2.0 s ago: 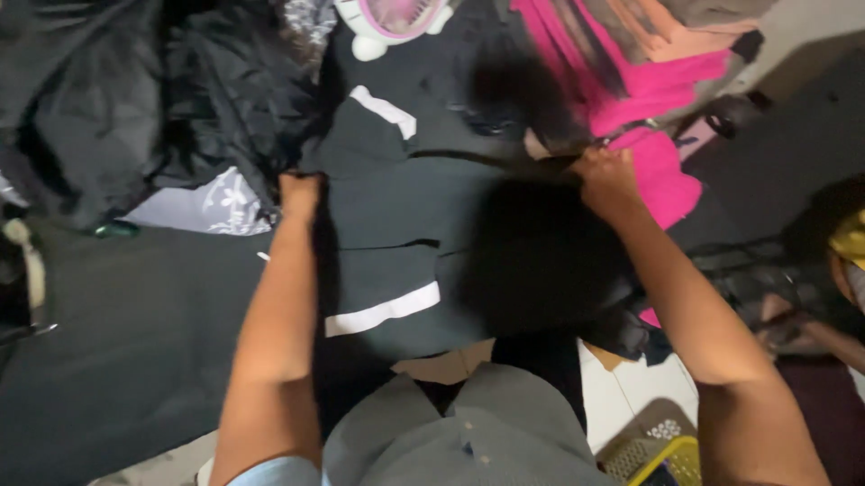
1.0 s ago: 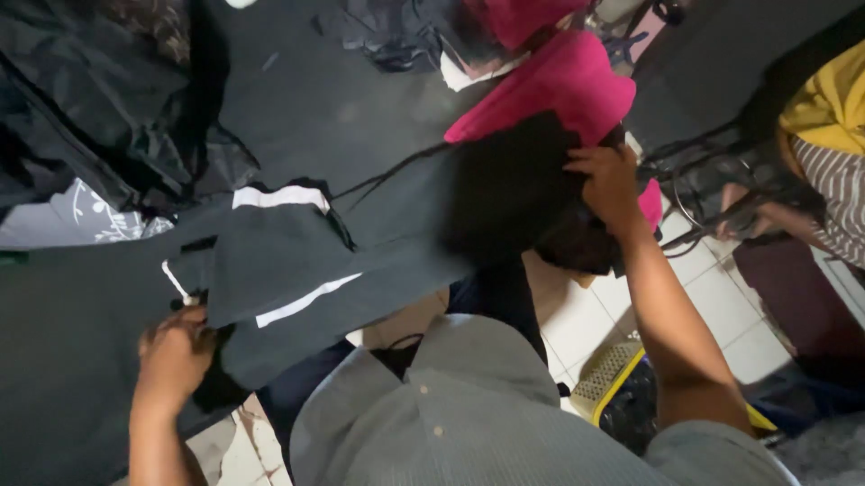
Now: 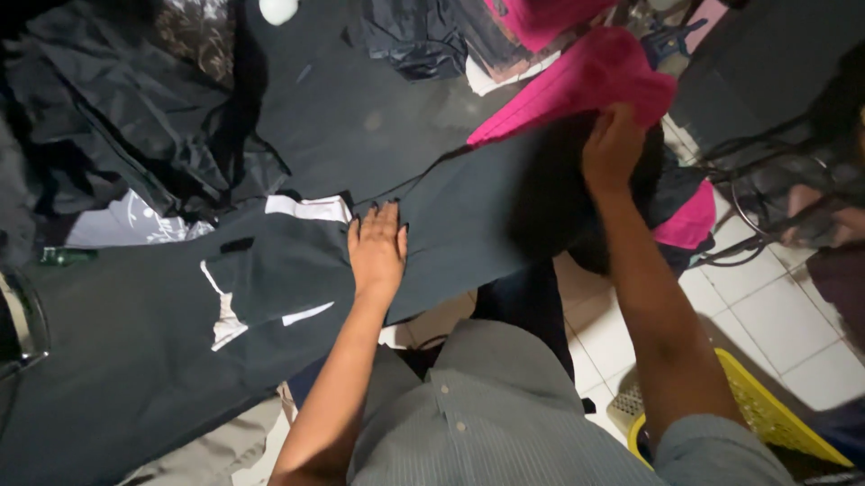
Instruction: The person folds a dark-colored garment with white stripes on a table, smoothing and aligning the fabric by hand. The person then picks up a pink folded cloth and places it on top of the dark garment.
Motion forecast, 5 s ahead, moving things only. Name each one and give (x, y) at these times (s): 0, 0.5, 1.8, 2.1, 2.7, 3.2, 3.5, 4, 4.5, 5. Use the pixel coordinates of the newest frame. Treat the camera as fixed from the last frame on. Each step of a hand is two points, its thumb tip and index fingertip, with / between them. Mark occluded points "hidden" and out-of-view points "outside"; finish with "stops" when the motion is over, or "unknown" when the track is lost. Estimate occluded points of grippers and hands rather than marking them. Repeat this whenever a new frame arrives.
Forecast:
dark shirt with white cuffs and collar: (422, 232) (418, 237) (429, 235) (434, 241) (419, 250) (403, 259) (420, 263) (433, 253) (432, 226) (420, 245)
left hand: (402, 228)/(391, 205) (381, 207)/(374, 196) (388, 274)/(385, 250) (394, 295)/(386, 273) (288, 281)/(255, 274) (297, 338)/(293, 334) (292, 350)/(293, 339) (257, 284)/(254, 288) (234, 226)/(228, 240) (243, 264)/(213, 261)
right hand: (608, 111)/(612, 112) (607, 130)/(619, 139) (640, 160)/(639, 170) (641, 176)/(650, 165) (479, 208)/(478, 182) (385, 276)/(383, 271) (427, 304)/(417, 303) (466, 291)/(457, 288) (501, 232)/(501, 210) (591, 218)/(600, 204)

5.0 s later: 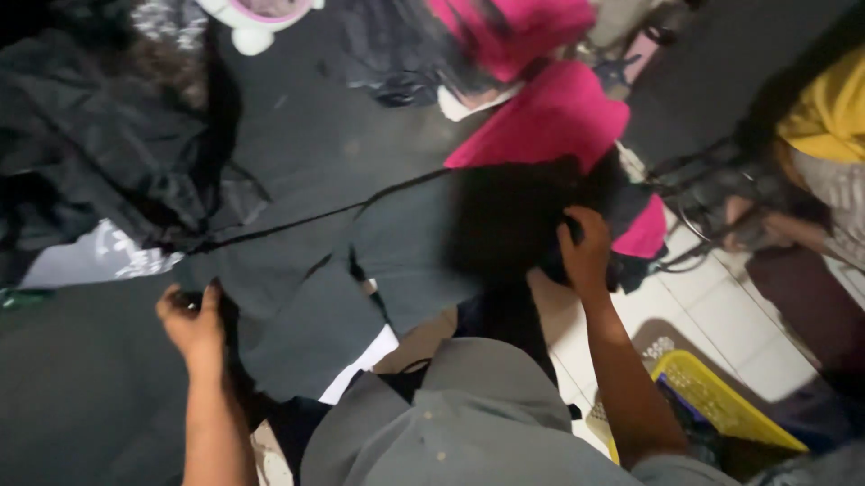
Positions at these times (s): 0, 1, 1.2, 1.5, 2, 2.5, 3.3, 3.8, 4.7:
dark shirt with white cuffs and collar: (399, 257) (398, 248) (397, 249) (401, 249) (400, 251) (400, 263) (397, 258) (363, 245) (395, 240)
left hand: (213, 287)/(179, 285) (208, 287)/(167, 287) (240, 306)/(193, 294) (335, 315)/(298, 281) (302, 314)/(298, 307) (265, 340)/(241, 343) (219, 359)/(214, 350) (227, 379)/(207, 366) (234, 374)/(211, 375)
right hand: (560, 222)/(567, 209) (571, 150)/(576, 145) (571, 195)/(575, 201) (568, 202)/(569, 206) (598, 182)/(600, 172) (588, 202)/(604, 177) (339, 217)/(335, 217) (386, 279)/(375, 269) (546, 225)/(547, 221)

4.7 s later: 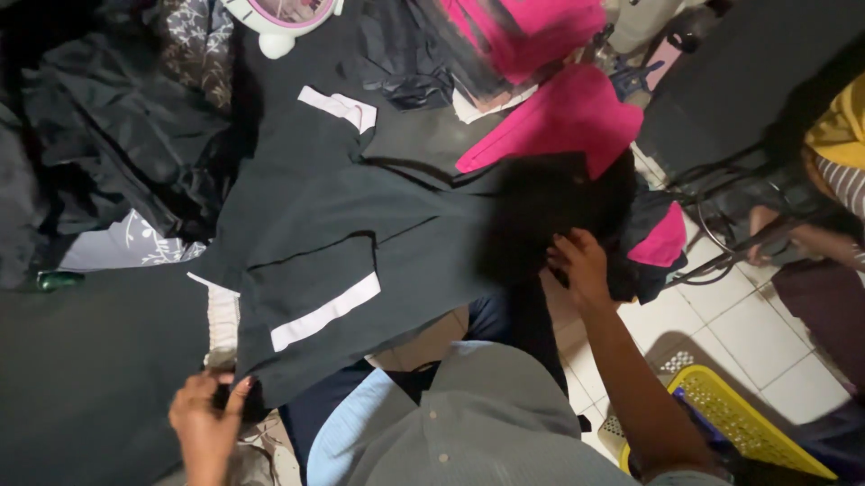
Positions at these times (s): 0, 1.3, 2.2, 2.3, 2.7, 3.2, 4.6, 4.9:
dark shirt with white cuffs and collar: (406, 250) (405, 224) (401, 220) (402, 217) (401, 227) (395, 228) (394, 251) (375, 254)
left hand: (247, 378)/(225, 379) (230, 199)/(229, 202) (196, 177)/(197, 180) (193, 175)/(193, 177) (186, 186)/(184, 191) (177, 193)/(176, 196) (235, 317)/(229, 317) (206, 298)/(190, 294)
right hand: (558, 236)/(560, 232) (585, 80)/(585, 74) (584, 71)/(592, 65) (577, 66)/(584, 58) (568, 70)/(577, 63) (563, 70)/(566, 54) (584, 170)/(596, 168) (473, 176)/(476, 145)

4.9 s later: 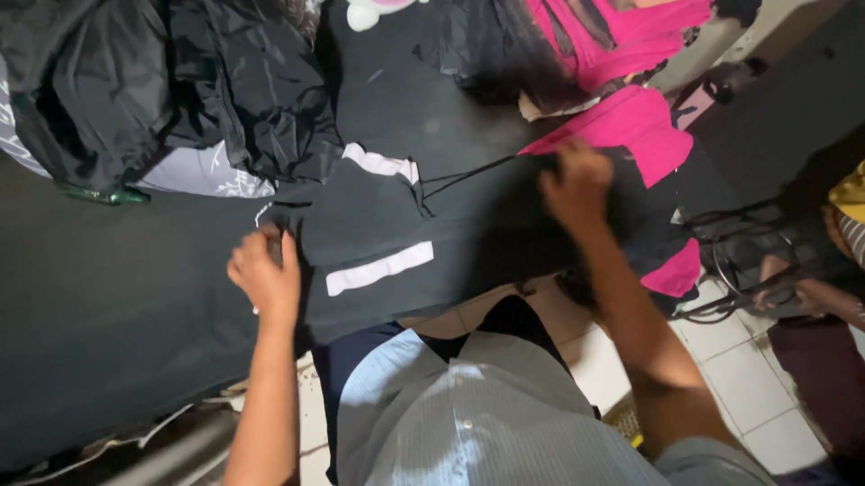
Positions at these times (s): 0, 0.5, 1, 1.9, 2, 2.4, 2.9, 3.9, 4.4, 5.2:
left hand: (293, 236)/(279, 230) (406, 230)/(376, 204) (407, 225)/(379, 201) (400, 228)/(376, 205) (405, 227)/(382, 202) (477, 247)/(471, 222) (446, 258)/(446, 247) (318, 260)/(315, 264) (329, 284)/(326, 288) (316, 287)/(315, 286)
right hand: (551, 175)/(562, 146) (487, 224)/(505, 192) (552, 200)/(574, 177) (553, 204)/(574, 180) (553, 205)/(574, 181) (551, 207)/(571, 182) (556, 201)/(571, 176) (427, 209)/(428, 201) (395, 212)/(393, 202) (407, 191)/(412, 191)

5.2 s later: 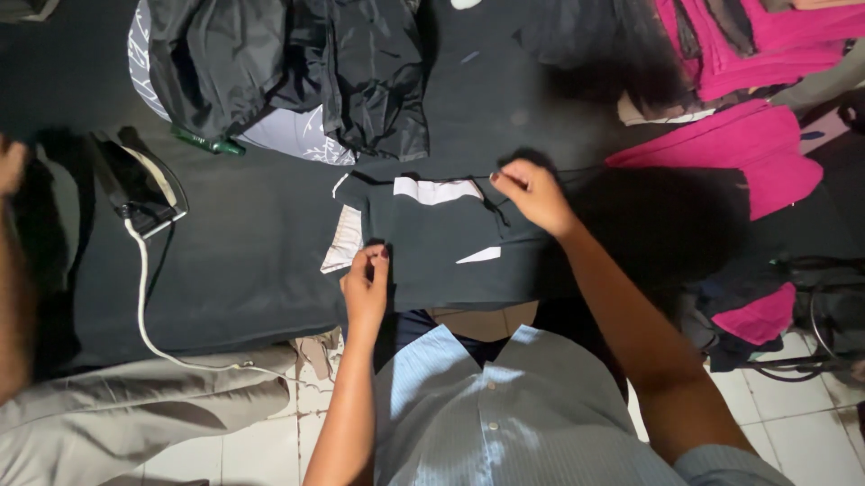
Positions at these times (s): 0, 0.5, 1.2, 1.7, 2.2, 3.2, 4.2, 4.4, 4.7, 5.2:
left hand: (384, 255)/(382, 254) (390, 248)/(387, 249) (374, 201)/(361, 207) (343, 168)/(337, 173) (447, 214)/(435, 188) (443, 224)/(419, 195) (473, 225)/(463, 195) (476, 233)/(462, 202) (475, 233)/(462, 200) (482, 237)/(461, 202)
right hand: (489, 181)/(494, 182) (492, 222)/(494, 221) (496, 247)/(505, 220) (495, 245)/(505, 219) (494, 205)/(491, 193) (503, 197)/(512, 192) (496, 211)/(492, 199) (489, 216)/(484, 198) (491, 220)/(490, 212) (520, 206)/(520, 203)

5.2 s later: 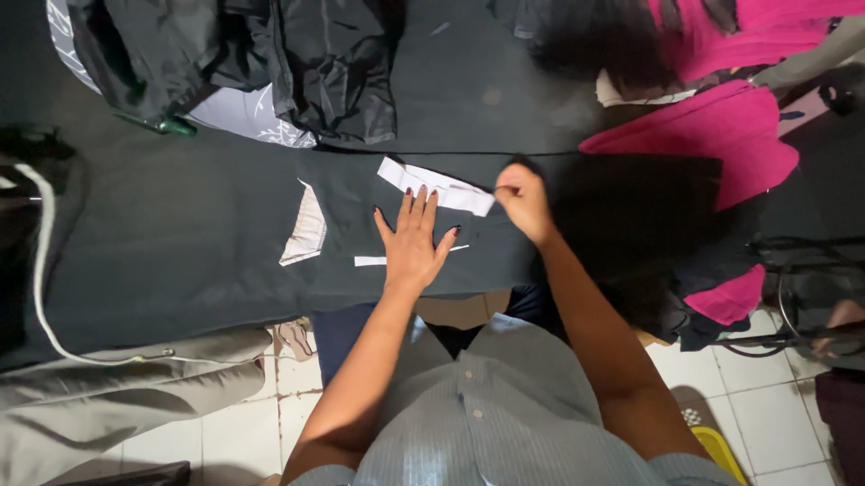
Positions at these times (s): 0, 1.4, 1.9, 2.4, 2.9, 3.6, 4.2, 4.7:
left hand: (454, 229)/(431, 193) (468, 224)/(477, 213) (471, 233)/(477, 219) (535, 211)/(529, 177) (537, 230)/(519, 185) (536, 242)/(542, 214) (535, 240)/(537, 220) (538, 226)/(538, 217)
right hand: (494, 193)/(495, 190) (689, 236)/(698, 237) (692, 244)/(699, 246) (584, 202)/(603, 176) (661, 200)/(700, 189) (677, 213)/(695, 210) (666, 241)/(680, 241) (683, 243)/(686, 241)

